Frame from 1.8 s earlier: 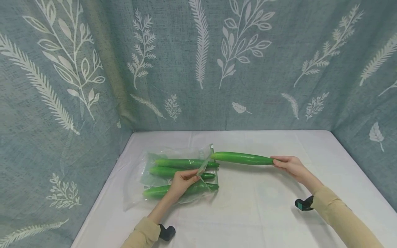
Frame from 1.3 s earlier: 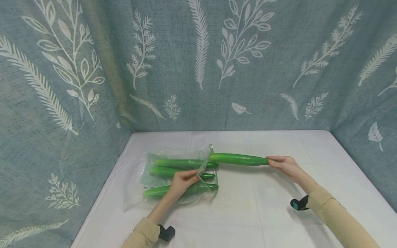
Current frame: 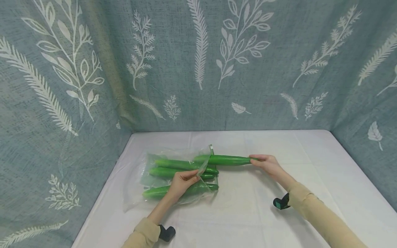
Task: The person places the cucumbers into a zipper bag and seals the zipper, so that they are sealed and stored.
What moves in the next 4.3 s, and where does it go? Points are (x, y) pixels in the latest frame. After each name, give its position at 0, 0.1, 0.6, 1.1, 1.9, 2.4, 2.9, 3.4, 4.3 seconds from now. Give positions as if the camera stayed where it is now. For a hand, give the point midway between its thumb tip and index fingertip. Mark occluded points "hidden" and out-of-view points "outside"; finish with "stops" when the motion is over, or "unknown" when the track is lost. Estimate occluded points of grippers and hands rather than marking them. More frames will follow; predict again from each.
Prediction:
green cucumber: (222, 161) (221, 160) (215, 160) (207, 158) (197, 157) (190, 156) (189, 156) (187, 157) (192, 159)
right hand: (240, 157) (239, 157) (233, 157) (226, 156) (216, 156) (210, 156) (208, 155) (205, 154) (214, 157)

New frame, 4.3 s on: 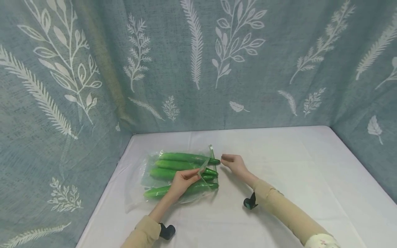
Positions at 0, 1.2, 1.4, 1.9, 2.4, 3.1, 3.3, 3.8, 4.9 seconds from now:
green cucumber: (189, 158) (189, 158) (189, 158) (189, 158) (189, 158) (190, 156) (193, 151) (199, 149) (202, 161)
clear plastic zipper bag: (175, 178) (177, 178) (177, 178) (177, 178) (176, 178) (185, 174) (195, 170) (210, 160) (215, 160)
left hand: (193, 171) (194, 150) (195, 147) (199, 145) (204, 145) (199, 136) (194, 127) (178, 109) (192, 107)
right hand: (214, 157) (212, 184) (211, 190) (208, 198) (207, 200) (219, 193) (231, 176) (249, 136) (225, 117)

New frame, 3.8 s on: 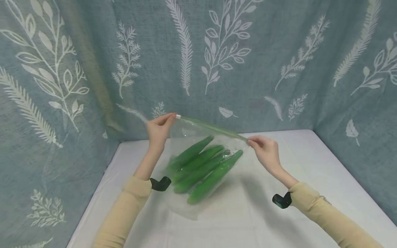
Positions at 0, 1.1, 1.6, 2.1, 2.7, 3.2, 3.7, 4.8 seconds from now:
green cucumber: (190, 153) (193, 165) hidden hidden hidden hidden hidden (204, 204)
clear plastic zipper bag: (201, 164) (206, 163) (205, 162) (203, 163) (203, 163) (201, 162) (199, 161) (216, 199)
left hand: (169, 114) (183, 112) (191, 114) (181, 109) (193, 114) (175, 110) (161, 111) (174, 141)
right hand: (238, 140) (214, 121) (190, 116) (205, 120) (193, 117) (211, 128) (245, 137) (239, 146)

